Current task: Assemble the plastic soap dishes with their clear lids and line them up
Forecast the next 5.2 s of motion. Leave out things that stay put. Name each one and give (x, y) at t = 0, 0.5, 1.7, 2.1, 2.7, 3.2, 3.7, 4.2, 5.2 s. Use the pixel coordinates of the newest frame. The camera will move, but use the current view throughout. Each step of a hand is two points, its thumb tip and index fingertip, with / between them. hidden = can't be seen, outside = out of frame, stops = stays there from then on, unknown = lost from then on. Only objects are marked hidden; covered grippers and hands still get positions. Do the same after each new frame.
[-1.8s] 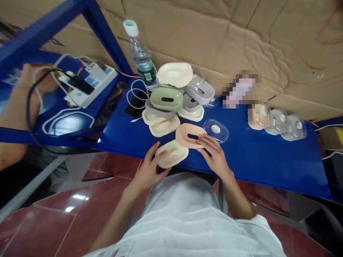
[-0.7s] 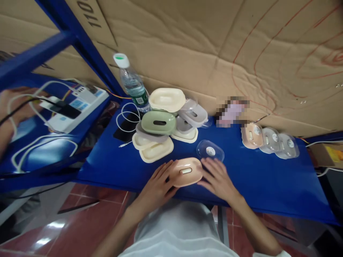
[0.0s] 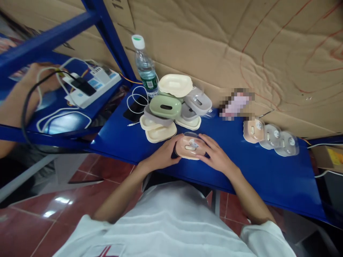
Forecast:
peach slotted soap dish: (190, 148) (189, 148) (265, 128) stops
clear lid with sticker: (192, 143) (189, 146) (267, 126) stops
cream soap dish insert: (175, 85) (175, 85) (175, 85) (175, 85) (175, 88) (180, 146) (180, 150) (181, 150) (182, 150)
clear lid with sticker: hidden hidden hidden hidden hidden (197, 103) (197, 102) (207, 95) (211, 127)
left hand: (180, 157)/(183, 135) (183, 158)/(183, 136) (167, 144)/(167, 129) (164, 139)/(163, 126) (162, 140)/(162, 127) (173, 160)/(177, 151) (174, 163)/(180, 155) (174, 162)/(181, 152) (172, 160)/(176, 152)
right hand: (199, 156)/(196, 141) (193, 160)/(189, 144) (257, 134)/(278, 126) (196, 143)/(192, 129) (189, 96)/(183, 92) (194, 153)/(187, 149) (193, 109)/(201, 92) (203, 101)/(211, 87) (198, 131)/(201, 118)

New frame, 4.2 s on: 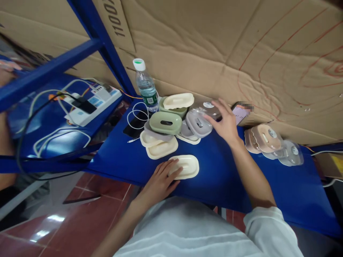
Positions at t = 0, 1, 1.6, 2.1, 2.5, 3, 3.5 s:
lavender slotted soap dish: (199, 124) (199, 124) (199, 151) (184, 166) (183, 167) (185, 168) (186, 172)
clear lid with sticker: (207, 109) (212, 140) (217, 146) (217, 146) (217, 145) (213, 162) (187, 170)
left hand: (177, 179)/(184, 169) (174, 178)/(179, 169) (174, 179)/(177, 159) (174, 180)/(180, 171) (176, 181)/(179, 174) (176, 181)/(178, 160) (178, 185)/(179, 160)
right hand: (204, 116)/(211, 102) (200, 145)/(202, 132) (210, 172)/(202, 165) (199, 180)/(190, 177) (211, 169)/(208, 157) (218, 175)/(219, 159) (195, 184)/(191, 169)

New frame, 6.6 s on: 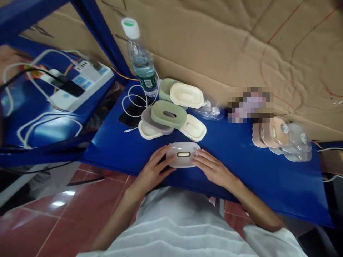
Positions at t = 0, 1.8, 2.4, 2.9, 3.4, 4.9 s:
lavender slotted soap dish: (183, 155) (314, 146) stops
lavender slotted soap dish: (155, 124) (155, 124) (175, 137) (178, 150) (170, 153) hidden
cream soap dish insert: (149, 131) (151, 131) (167, 150) (169, 160) (170, 153) hidden
cream soap dish insert: (192, 128) (192, 128) (192, 128) (192, 128) (192, 128) (183, 158)
left hand: (172, 167)/(178, 157) (157, 143)/(153, 128) (165, 157)/(166, 154) (167, 165)/(172, 155) (167, 167)/(169, 162) (173, 168)/(176, 157)
right hand: (201, 165)/(190, 163) (306, 147)/(310, 152) (201, 164)/(192, 158) (193, 168)/(179, 166) (188, 158)/(181, 153) (194, 170)/(189, 166)

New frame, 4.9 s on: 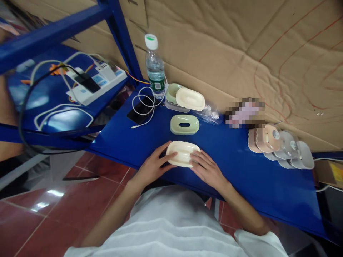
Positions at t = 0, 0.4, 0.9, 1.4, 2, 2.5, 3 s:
lavender slotted soap dish: hidden (181, 158) (175, 149) (169, 146) (180, 145) (181, 147) (185, 156)
cream soap dish insert: hidden hidden (174, 150) (170, 148) (181, 148) hidden hidden
cream soap dish insert: (183, 154) (193, 147) (208, 142) stops
clear lid with sticker: hidden hidden (209, 114) (208, 113) (201, 136) (181, 147) (186, 155)
left hand: (172, 164)/(177, 154) (175, 164)/(175, 145) (162, 160)/(167, 151) (164, 161)/(163, 153) (173, 161)/(175, 136) (173, 162)/(177, 139) (177, 169)/(181, 147)
right hand: (192, 168)/(188, 164) (202, 160)/(200, 157) (211, 154)/(210, 152) (206, 121)/(206, 108) (208, 150)/(210, 135) (192, 161)/(188, 148) (193, 171)/(192, 154)

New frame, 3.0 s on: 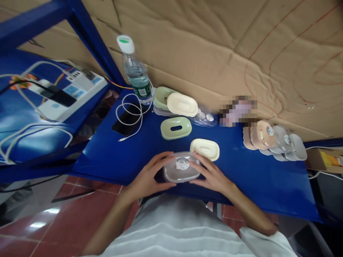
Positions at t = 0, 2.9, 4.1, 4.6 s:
lavender slotted soap dish: (181, 168) (304, 144) stops
cream soap dish insert: (205, 149) (205, 149) (187, 152) (183, 155)
green slotted soap dish: (176, 128) (175, 130) (187, 152) (183, 155)
clear lid with sticker: (182, 166) (306, 142) stops
left hand: (174, 181)/(176, 157) (172, 148)/(172, 139) (179, 163)/(180, 161) (175, 166)/(175, 163)

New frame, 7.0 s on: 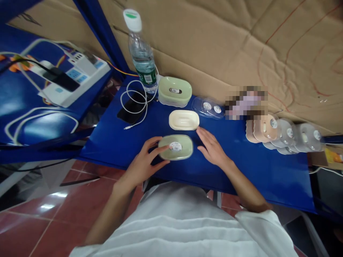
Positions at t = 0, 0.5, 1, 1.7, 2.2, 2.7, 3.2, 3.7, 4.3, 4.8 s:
green slotted soap dish: (176, 148) (160, 143) (164, 121) stops
clear lid with sticker: (176, 146) (159, 142) (164, 119) stops
cream soap dish insert: (184, 120) (195, 133) (201, 143) (181, 148) (173, 147) (177, 143) (169, 161) (177, 156) (184, 147) (190, 144)
green slotted soap dish: (175, 90) (175, 90) (175, 90) (175, 90) (196, 109) (208, 150) (182, 159) (178, 157) (184, 147) (191, 144)
clear lid with sticker: (205, 107) (205, 107) (206, 108) (205, 132) (209, 130) (209, 130) (209, 130) (209, 130) (213, 131) (212, 129)
left hand: (167, 160)/(169, 147) (158, 156)/(152, 143) (178, 149)/(180, 137) (173, 159)/(171, 158) (164, 162)/(165, 159) (163, 157)/(165, 152) (168, 167)/(171, 152) (167, 167)/(170, 157) (174, 159)/(176, 148) (183, 158)/(181, 134)
right hand: (195, 148)/(193, 131) (204, 150)/(199, 141) (210, 122)/(212, 109) (195, 120)/(195, 108) (204, 127)/(202, 120) (214, 167)/(212, 162) (193, 170)/(187, 165) (186, 170)/(179, 164) (211, 140)/(215, 129) (210, 142)/(215, 130)

